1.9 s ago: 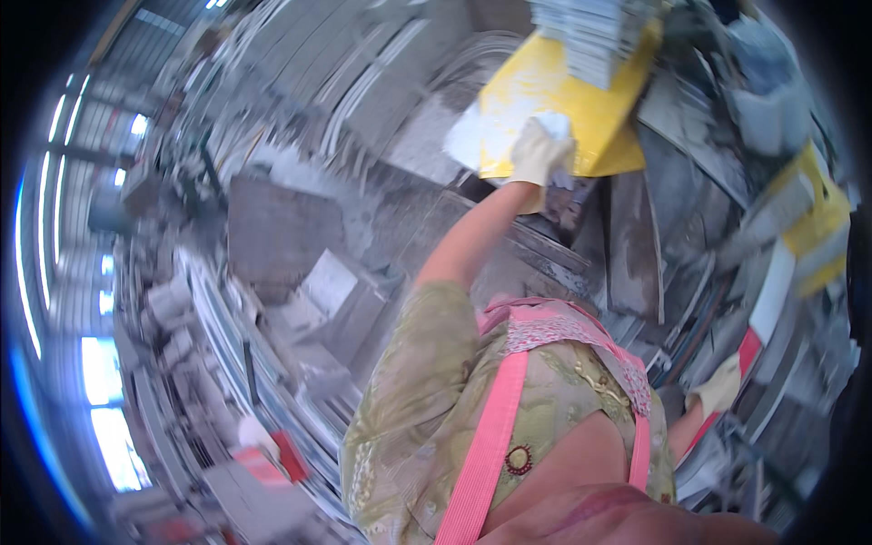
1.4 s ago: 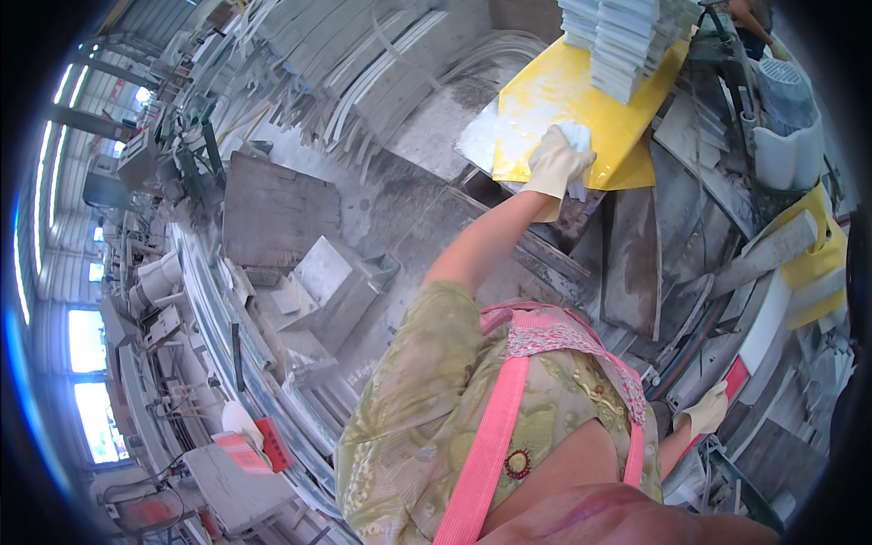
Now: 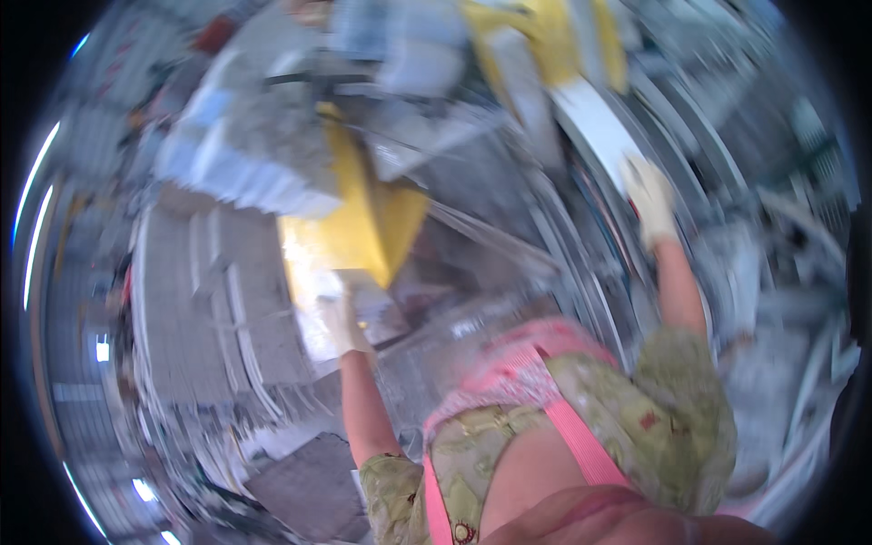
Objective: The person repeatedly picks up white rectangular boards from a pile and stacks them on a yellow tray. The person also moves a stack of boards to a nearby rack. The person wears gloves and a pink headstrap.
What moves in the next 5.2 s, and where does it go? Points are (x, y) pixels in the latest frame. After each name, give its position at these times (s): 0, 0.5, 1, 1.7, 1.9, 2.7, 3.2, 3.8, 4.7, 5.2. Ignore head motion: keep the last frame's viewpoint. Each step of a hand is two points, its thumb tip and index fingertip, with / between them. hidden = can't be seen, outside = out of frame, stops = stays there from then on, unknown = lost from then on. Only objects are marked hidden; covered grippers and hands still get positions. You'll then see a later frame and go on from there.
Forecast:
white square tile: (620, 161) (620, 161) (620, 161) (620, 161) (620, 161) (622, 160) (615, 150) (419, 229) hidden hidden
white square tile: hidden hidden hidden hidden hidden hidden hidden (602, 133) (602, 133) (630, 181)
left hand: (348, 279)/(330, 289) (352, 283)/(333, 294) (353, 283)/(337, 293) (351, 283)/(336, 289) (351, 282)/(336, 289) (349, 281)/(334, 289) (349, 282)/(333, 288) (355, 276)/(341, 282) (362, 269)/(340, 274) (364, 268)/(343, 279)
right hand: (626, 165)/(630, 153) (623, 181)/(628, 159) (619, 191)/(628, 168) (642, 226)/(632, 185) (638, 224)/(632, 177) (622, 188)/(615, 150) (617, 166)/(611, 137) (449, 195)/(450, 202) (487, 167)/(491, 149) (623, 206)/(620, 172)

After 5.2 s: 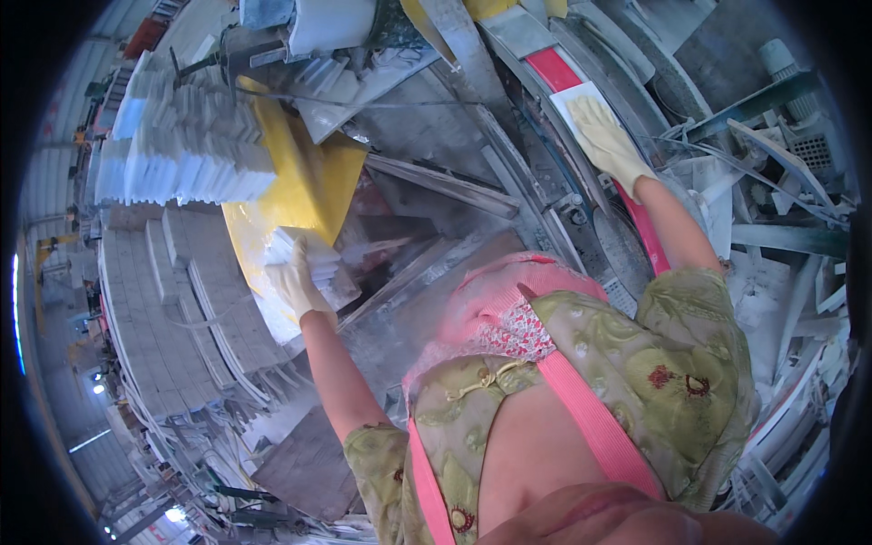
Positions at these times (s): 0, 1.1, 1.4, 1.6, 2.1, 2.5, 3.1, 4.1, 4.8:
stack of white square tiles: (302, 256) (304, 252) (301, 244) (300, 251) (293, 280) (238, 145) outside outside hidden
white square tile: (582, 108) (321, 235) hidden hidden hidden hidden hidden hidden hidden
left hand: (305, 240)/(289, 254) (308, 243)/(285, 255) (317, 232)/(303, 255) (323, 246)/(294, 261) (288, 283)/(282, 277) (211, 175)/(220, 157) (157, 7)/outside (191, 2)/(187, 11) (279, 137)/(298, 110)
right hand: (578, 135)/(571, 99) (324, 230)/(329, 226) (319, 262)/(318, 237) (319, 265)/(329, 270) (423, 137)/(417, 140) (295, 92)/(271, 73) (262, 83)/(250, 82) (265, 94)/(266, 92) (368, 108)/(363, 105)

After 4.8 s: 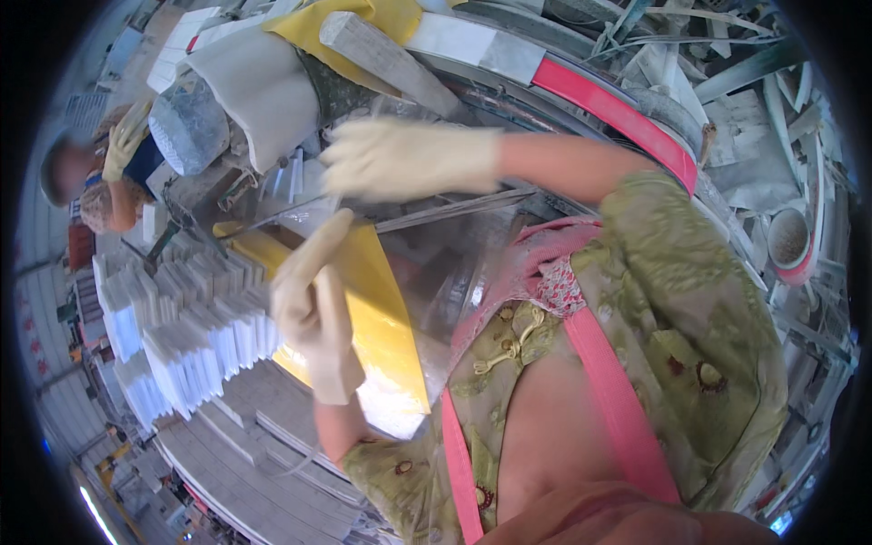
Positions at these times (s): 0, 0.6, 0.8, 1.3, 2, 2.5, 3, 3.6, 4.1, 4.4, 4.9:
white square tile: (514, 57) (507, 58) (483, 47) (341, 110) (265, 139) hidden hidden hidden hidden hidden hidden
left hand: (326, 268)/(331, 229) (466, 226)/(465, 213) (475, 243)/(474, 233) (336, 309)/(329, 315) (334, 292)/(313, 301) (338, 295)/(317, 303) (339, 297)/(316, 306) (339, 297)/(313, 307) (335, 297)/(311, 306) (333, 293)/(312, 301) (324, 294)/(307, 299)
right hand: (373, 186)/(365, 186) (518, 79)/(494, 55) (515, 62)/(514, 54) (359, 101)/(351, 91) (277, 140)/(279, 133) (286, 133)/(284, 122) (287, 124)/(285, 116) (286, 126)/(280, 117) (269, 135)/(262, 122) (330, 199)/(313, 200) (575, 96)/(561, 78)

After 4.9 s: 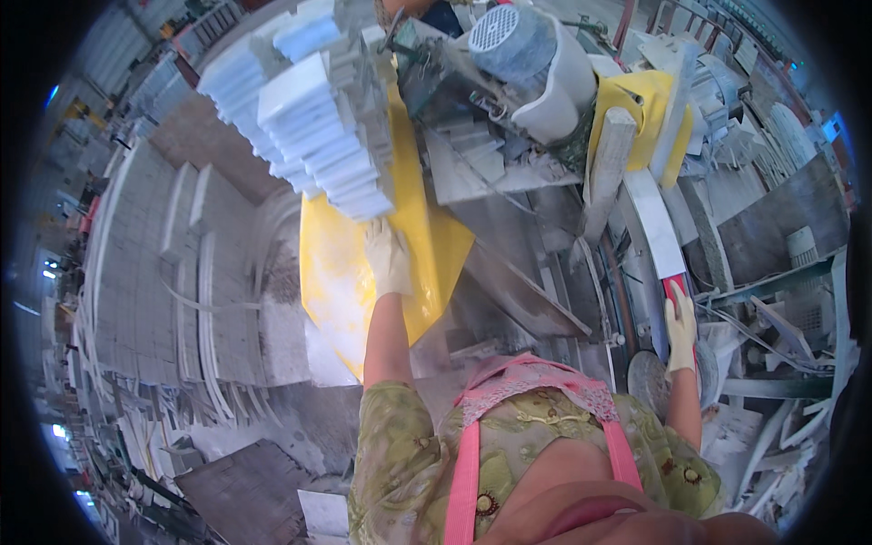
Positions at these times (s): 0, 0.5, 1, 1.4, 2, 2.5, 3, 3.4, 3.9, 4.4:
white square tile: (668, 259) (668, 259) (668, 259) (668, 259) (658, 244) (645, 236) (656, 209) (438, 260) (377, 303) (370, 309)
left hand: (397, 228)/(381, 216) (405, 266)/(397, 260) (413, 290)/(394, 293) (408, 292)/(386, 295) (413, 294)/(393, 298) (413, 297)/(394, 300) (435, 291)/(425, 297) (410, 281)/(400, 286) (388, 294)/(370, 295) (370, 296)/(362, 297)
right hand: (668, 303)/(672, 284) (671, 298)/(684, 273) (650, 292)/(657, 257) (656, 291)/(660, 256) (656, 257)/(656, 231) (641, 255)/(641, 218) (651, 219)/(662, 216) (438, 250)/(438, 257) (430, 332)/(422, 296) (626, 298)/(630, 295)

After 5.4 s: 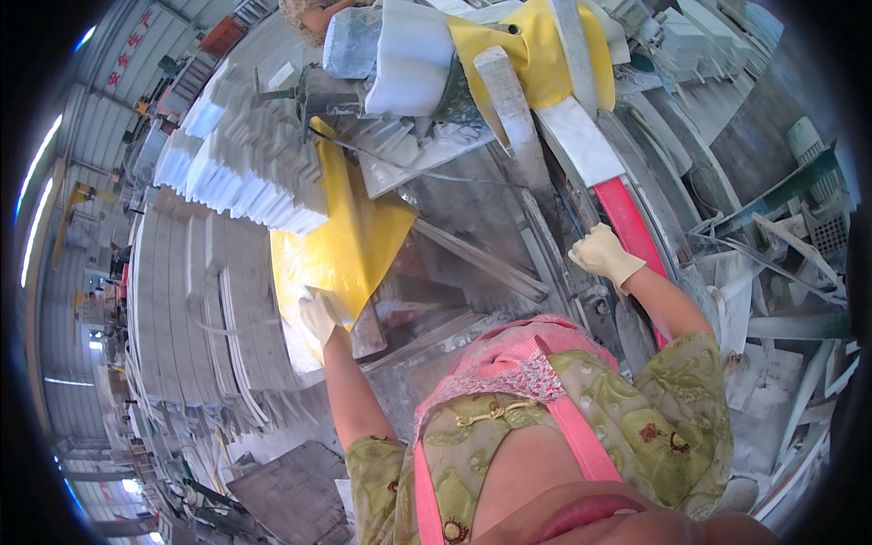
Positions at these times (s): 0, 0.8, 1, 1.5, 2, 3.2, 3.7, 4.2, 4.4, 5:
white square tile: (598, 165) (598, 165) (598, 165) (598, 165) (598, 165) (639, 215) (636, 239) (616, 200) (610, 195) (570, 150)
right hand: (571, 254)/(584, 256) (565, 255)/(583, 256) (565, 254)/(582, 255) (574, 229)/(577, 211) (616, 198)/(610, 164) (578, 183)/(587, 154) (633, 270)/(630, 223) (620, 222)/(621, 187) (620, 223)/(615, 183) (585, 168)/(595, 155)

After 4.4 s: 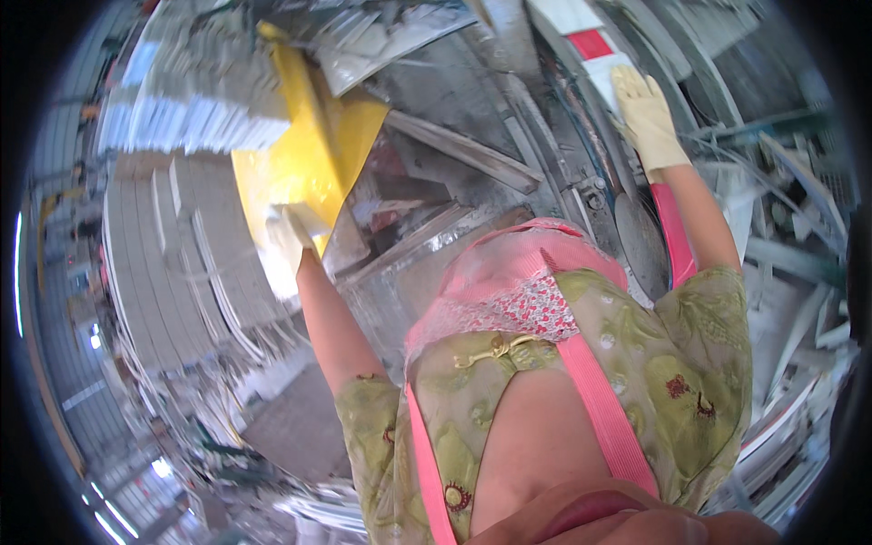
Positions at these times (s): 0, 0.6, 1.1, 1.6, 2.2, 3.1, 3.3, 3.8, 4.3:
white square tile: (300, 222) (301, 220) (302, 212) (318, 215) (322, 209) (322, 203) (316, 209) (310, 205) (294, 211)
white square tile: (613, 80) (576, 25) (304, 186) hidden hidden hidden hidden hidden hidden
left hand: (285, 205)/(284, 209) (285, 211)/(297, 215) (284, 197)/(309, 210) (307, 198)/(301, 192) (323, 200)/(311, 203) (315, 192)/(307, 191) (304, 195)/(298, 192) (308, 205)/(300, 190) (291, 192)/(290, 199)
right hand: (620, 114)/(615, 71) (582, 51)/(592, 40) (293, 210)/(307, 194) (332, 229)/(318, 198) (332, 219)/(313, 199) (349, 249)/(347, 221) (334, 266)/(342, 222) (326, 259)/(326, 228) (318, 276)/(316, 232)

